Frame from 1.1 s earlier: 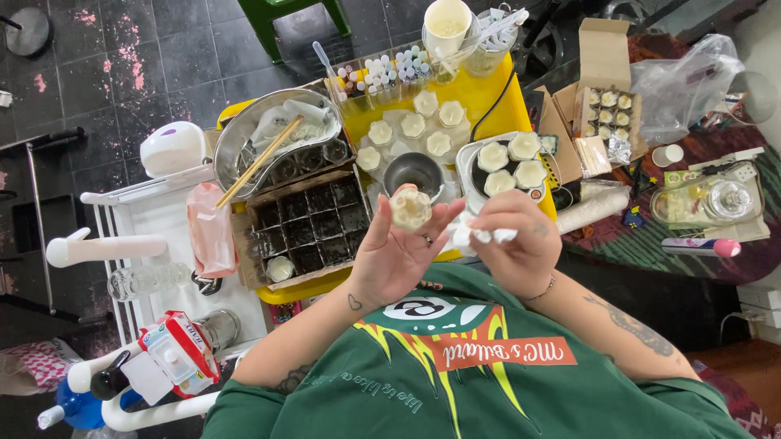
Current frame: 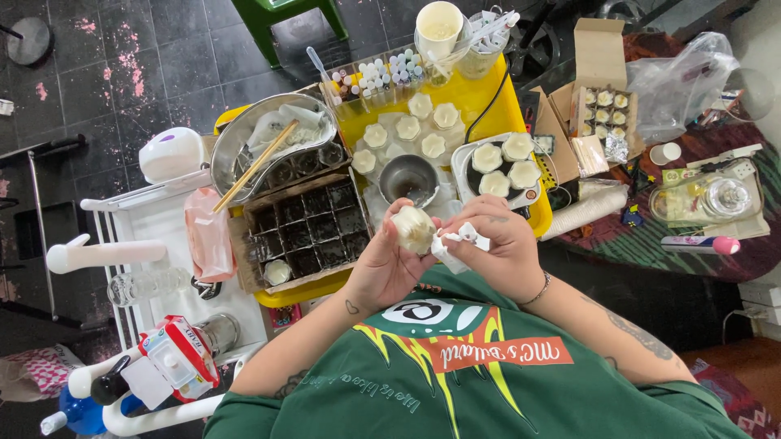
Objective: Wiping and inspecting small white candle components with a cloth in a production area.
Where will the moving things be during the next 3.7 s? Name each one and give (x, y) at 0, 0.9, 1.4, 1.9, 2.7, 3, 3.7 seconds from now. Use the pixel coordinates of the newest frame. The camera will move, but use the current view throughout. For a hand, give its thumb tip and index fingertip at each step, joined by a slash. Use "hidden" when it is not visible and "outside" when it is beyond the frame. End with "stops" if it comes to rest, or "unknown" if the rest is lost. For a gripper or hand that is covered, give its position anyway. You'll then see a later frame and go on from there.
small white flower-shaped candle: (412, 228) (412, 175) hidden hidden (453, 107) stops
crumpled white wiping cloth: (455, 246) (506, 242) (539, 247) (540, 261) stops
left hand: (382, 219)/(406, 202) (425, 192)/(419, 153) (462, 118)/(477, 89) (452, 113)/(458, 88) (459, 237)/(457, 231) (454, 239)/(450, 233) (454, 239)/(450, 235)
right hand: (448, 246)/(448, 238) (520, 229)/(510, 216) (553, 236)/(537, 225) (549, 246)/(540, 237) (551, 233)/(539, 226) (550, 238)/(539, 228) (553, 240)/(541, 232)

